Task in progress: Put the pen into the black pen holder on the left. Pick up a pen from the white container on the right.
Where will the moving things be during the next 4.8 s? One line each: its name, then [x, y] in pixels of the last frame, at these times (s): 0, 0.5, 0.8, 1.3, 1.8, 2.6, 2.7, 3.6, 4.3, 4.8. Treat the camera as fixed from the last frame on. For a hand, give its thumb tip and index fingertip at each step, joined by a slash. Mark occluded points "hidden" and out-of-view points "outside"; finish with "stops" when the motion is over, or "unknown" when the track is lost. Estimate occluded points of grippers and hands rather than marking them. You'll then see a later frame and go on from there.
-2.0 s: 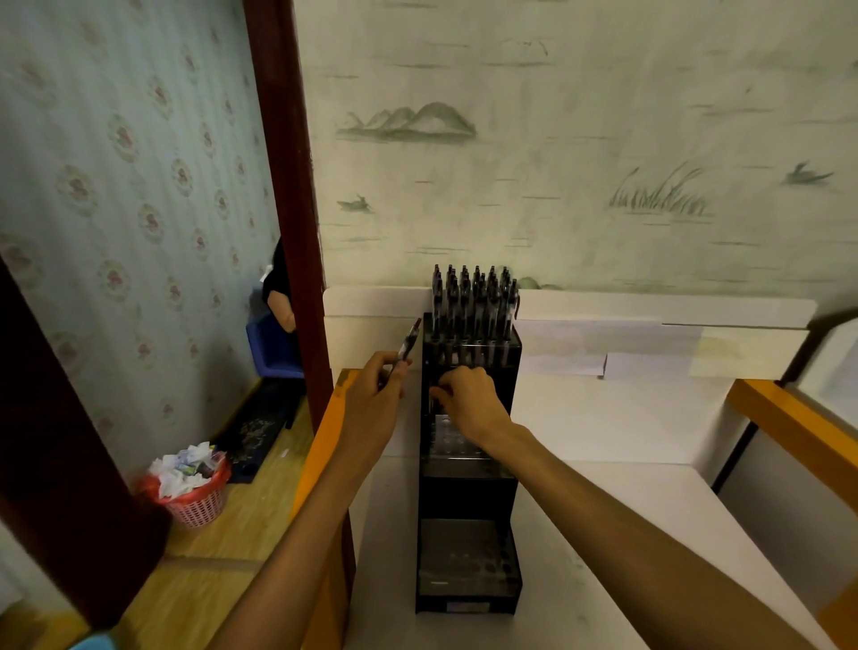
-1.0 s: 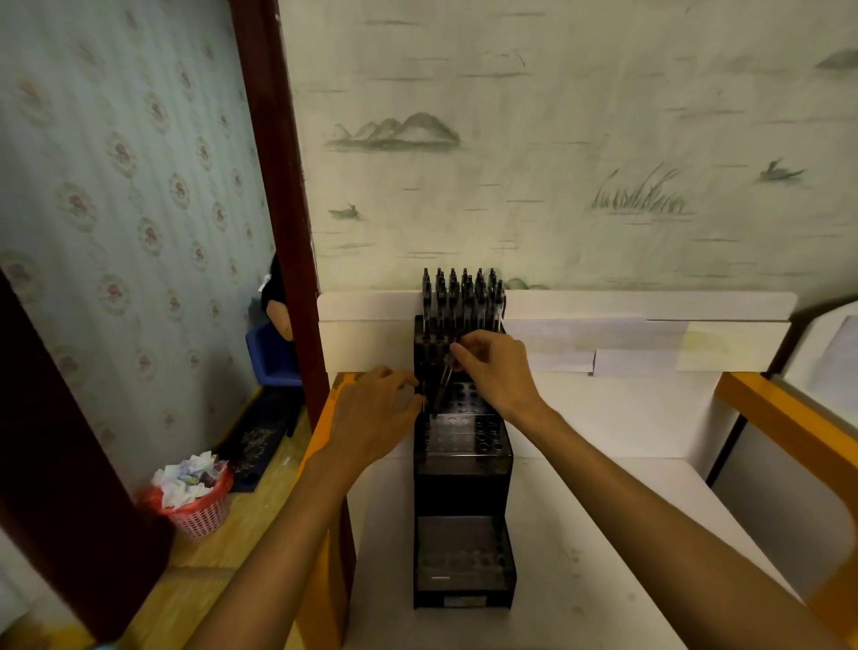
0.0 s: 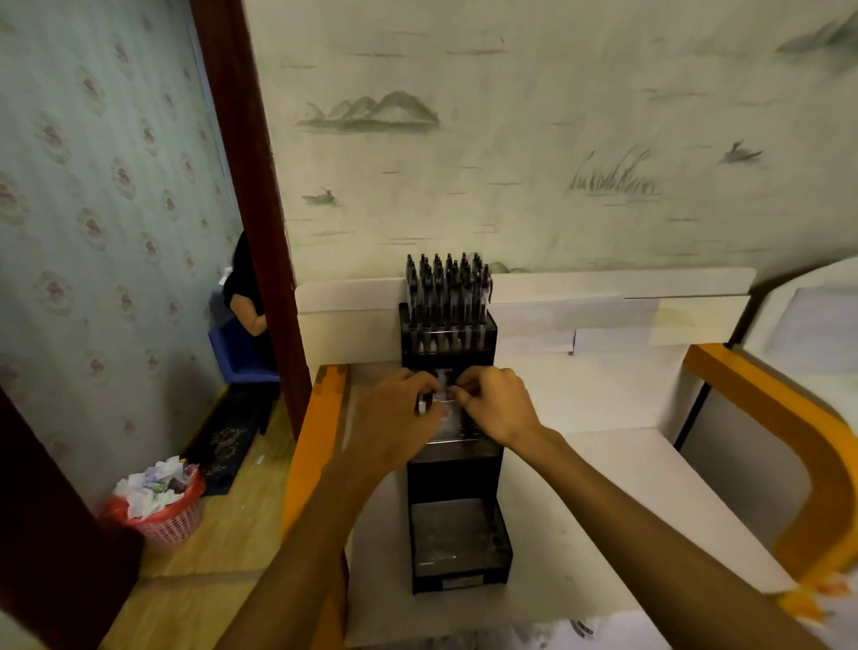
left hand: [441, 404]/[439, 387] [640, 441]/[633, 411] [854, 495]/[838, 463] outside outside outside outside outside outside outside
right hand: [453, 391]/[456, 386] [669, 438]/[664, 415] outside outside outside outside outside outside outside outside

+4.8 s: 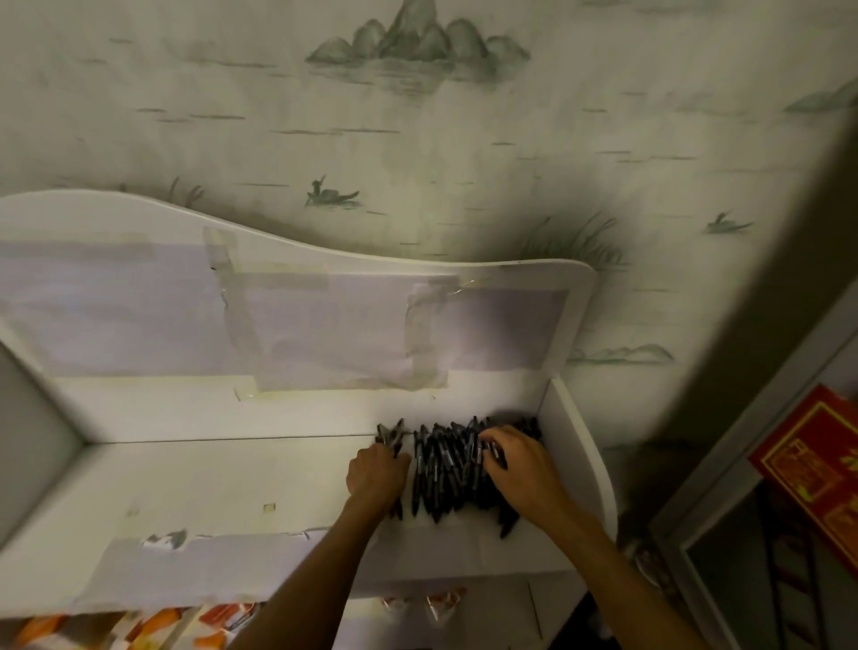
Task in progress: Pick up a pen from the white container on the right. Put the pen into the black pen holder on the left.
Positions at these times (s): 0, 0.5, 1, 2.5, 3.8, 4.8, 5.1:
bunch of black pens: [393, 452] [395, 453] [355, 420] outside outside outside outside
left hand: [402, 453]/[390, 464] [410, 467]/[392, 468] [383, 417]/[372, 428] outside outside outside outside
right hand: [485, 445]/[478, 433] [470, 443]/[464, 428] [454, 443]/[451, 430] outside outside outside outside

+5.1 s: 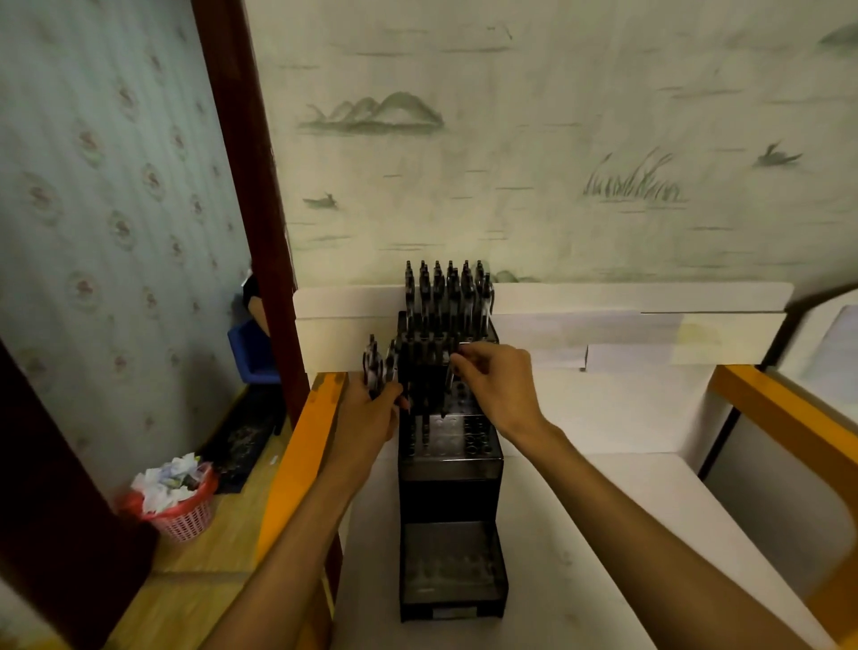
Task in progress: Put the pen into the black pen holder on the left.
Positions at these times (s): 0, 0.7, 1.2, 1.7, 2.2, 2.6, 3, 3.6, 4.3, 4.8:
bunch of black pens: [381, 369] [392, 375] [406, 382] [379, 379] [393, 378] [408, 391] [418, 382] [392, 379] [400, 382] [421, 385]
black pen: [448, 379] [440, 418] hidden hidden hidden hidden hidden hidden hidden hidden
black pen: hidden hidden [437, 372] [464, 383] [453, 414] [453, 421] hidden hidden hidden hidden
black pen: hidden hidden hidden hidden hidden hidden [453, 381] [474, 385] [467, 414] hidden
left hand: [393, 383]/[395, 395] [405, 383]/[413, 409] [432, 387]/[433, 387] [392, 385]/[400, 396] [402, 383]/[416, 389] [427, 392]/[433, 393] [456, 391]/[453, 381] [403, 380]/[408, 381] [408, 377]/[423, 369] [449, 392]/[454, 381]
right hand: [452, 353]/[454, 356] [443, 393]/[457, 408] [447, 361]/[446, 372] [466, 358]/[472, 370] [449, 389]/[466, 409] [463, 387]/[458, 390] [460, 358]/[457, 368] [478, 359]/[482, 376] [467, 394]/[484, 418] [469, 361]/[466, 372]

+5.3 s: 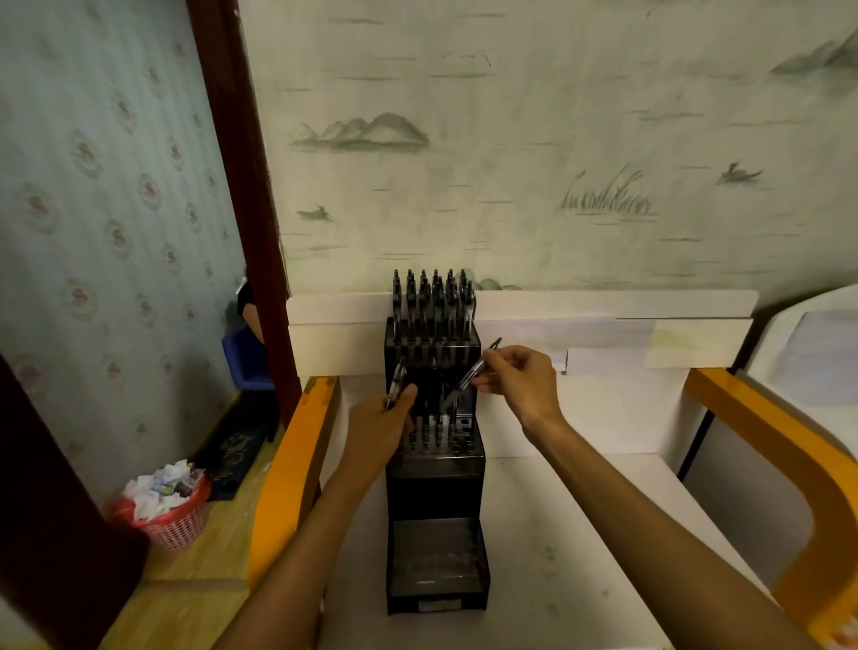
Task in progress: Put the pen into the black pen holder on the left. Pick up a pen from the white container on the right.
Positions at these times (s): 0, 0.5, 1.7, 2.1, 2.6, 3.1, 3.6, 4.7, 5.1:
bunch of black pens: [395, 383] [386, 386] [413, 394] [416, 388] [399, 399] [398, 420] hidden hidden hidden
black pen: [473, 371] [472, 394] hidden hidden hidden hidden hidden hidden hidden
left hand: [409, 386]/[407, 424] [397, 406]/[381, 424] [411, 400]/[416, 394] [386, 397]/[384, 386] [380, 397]/[379, 387] [383, 399]/[381, 386] [515, 427]/[514, 406] outside outside
right hand: [487, 352]/[483, 361] [474, 363]/[475, 368] [433, 374]/[431, 380] [433, 352]/[430, 353] [403, 369]/[403, 371] [399, 398]/[406, 414] [533, 431]/[534, 407] outside outside

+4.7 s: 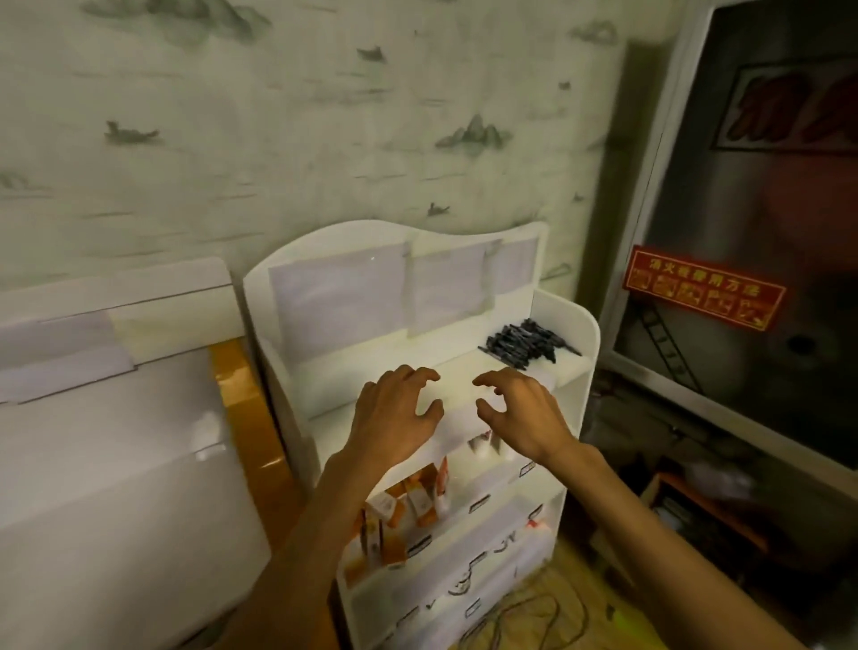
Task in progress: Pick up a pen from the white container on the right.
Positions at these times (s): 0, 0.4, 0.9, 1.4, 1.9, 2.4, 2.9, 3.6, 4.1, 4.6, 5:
bunch of black pens: hidden hidden hidden hidden hidden [495, 356] [485, 350] [493, 349] [474, 336] [457, 350] [453, 333]
left hand: [443, 398]/[436, 375] [498, 350]/[491, 340] [514, 337]/[506, 334] [512, 358]/[506, 369] [515, 348]/[502, 364] [511, 351]/[490, 362] [490, 353]/[479, 358] [502, 351]/[489, 360] [484, 332]/[483, 346] [467, 346]/[469, 354] [465, 327]/[463, 344]
right hand: [477, 400]/[475, 381] [530, 364]/[524, 350] [541, 333]/[533, 326] [533, 329]/[527, 326] [533, 327]/[526, 324] [533, 327]/[525, 323] [532, 326]/[524, 323] [534, 323]/[528, 320] [524, 321]/[517, 319] [520, 322]/[513, 319] [506, 319]/[498, 317]

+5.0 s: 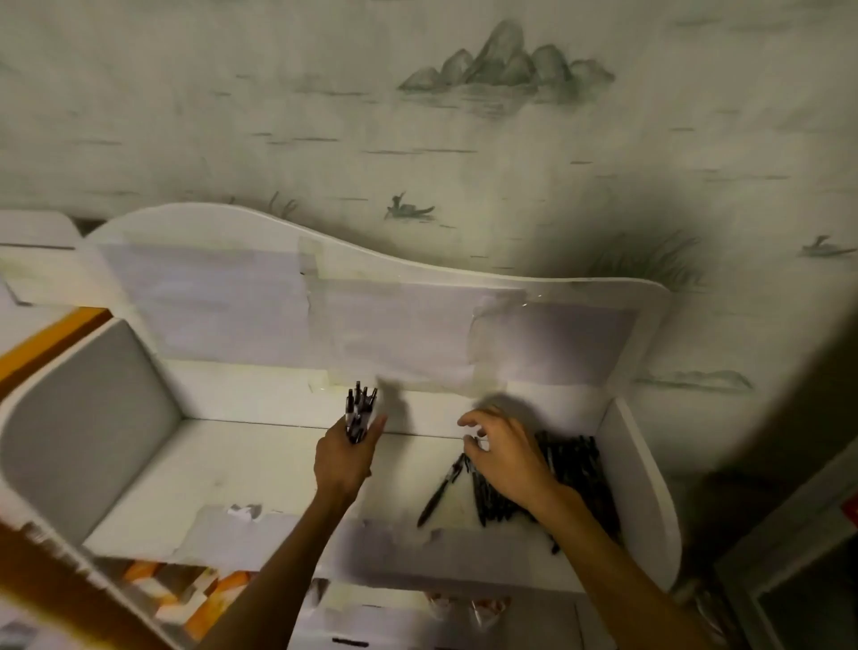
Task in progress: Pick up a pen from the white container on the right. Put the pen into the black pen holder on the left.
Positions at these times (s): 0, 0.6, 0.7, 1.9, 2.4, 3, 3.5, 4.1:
bunch of black pens: [359, 413] [134, 413] [39, 421] outside outside outside outside outside
left hand: [383, 414]/[371, 436] [164, 426]/[146, 429] [77, 432]/[60, 424] outside outside outside outside outside
right hand: [465, 435]/[458, 422] [222, 417]/[217, 401] [146, 420]/[142, 402] outside outside outside outside outside

